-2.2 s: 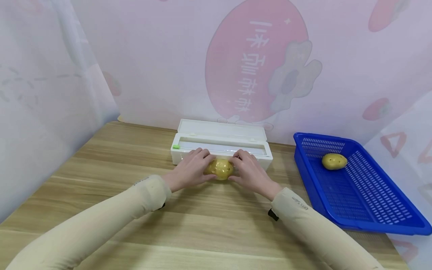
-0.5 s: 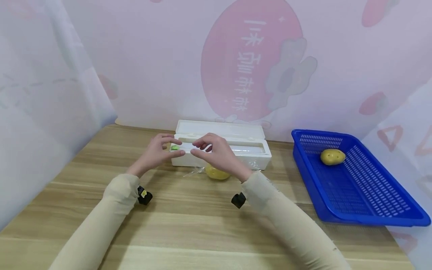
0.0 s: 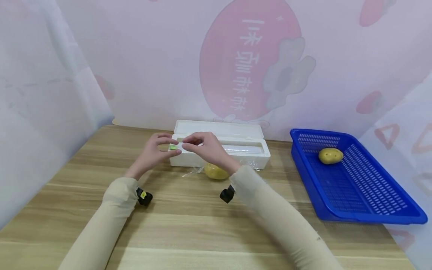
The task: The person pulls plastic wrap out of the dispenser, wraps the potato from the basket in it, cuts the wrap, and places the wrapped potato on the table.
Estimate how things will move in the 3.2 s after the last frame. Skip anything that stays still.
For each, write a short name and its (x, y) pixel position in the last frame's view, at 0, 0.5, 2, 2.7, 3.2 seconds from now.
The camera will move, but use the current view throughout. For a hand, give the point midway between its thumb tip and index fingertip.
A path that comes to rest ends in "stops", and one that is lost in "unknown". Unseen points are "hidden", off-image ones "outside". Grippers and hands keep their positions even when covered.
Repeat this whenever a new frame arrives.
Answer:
green slide cutter: (173, 147) (173, 149) (177, 148) (184, 149) (209, 150)
right hand: (175, 144) (166, 145) (172, 149) (179, 150) (203, 150)

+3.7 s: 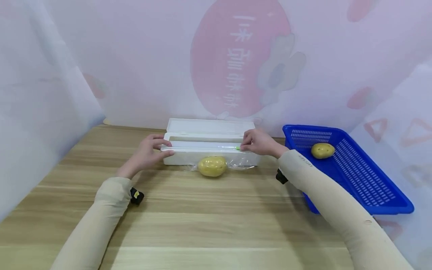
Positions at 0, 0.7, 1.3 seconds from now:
green slide cutter: (238, 148) (240, 148) (252, 149)
right hand: (230, 150) (234, 149) (244, 150)

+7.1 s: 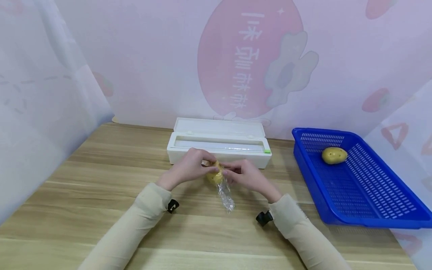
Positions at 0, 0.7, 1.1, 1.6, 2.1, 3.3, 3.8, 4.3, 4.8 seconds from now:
yellow potato: (215, 173) (217, 174) (216, 173) (215, 172) (217, 171) (213, 172) (212, 182) (213, 184) (214, 185)
clear plastic wrap sheet: (221, 187) (216, 190) (215, 189) (214, 189) (216, 188) (214, 177) (214, 183) (215, 186) (215, 186)
left hand: (211, 168) (211, 171) (210, 170) (202, 171) (203, 194) (202, 182) (203, 184) (208, 180) (205, 186)
right hand: (213, 168) (210, 169) (210, 168) (210, 168) (211, 167) (207, 179) (205, 177) stops

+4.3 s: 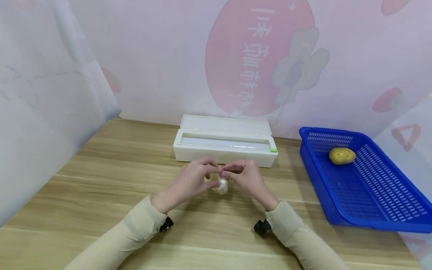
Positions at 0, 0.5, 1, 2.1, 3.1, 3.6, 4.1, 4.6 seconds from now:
left hand: (214, 178) (211, 183) (207, 181) (205, 174) (210, 176) (209, 182) (210, 194) (216, 185)
right hand: (213, 172) (212, 173) (210, 181) (213, 175) (213, 175) (215, 173) (217, 171) (215, 182)

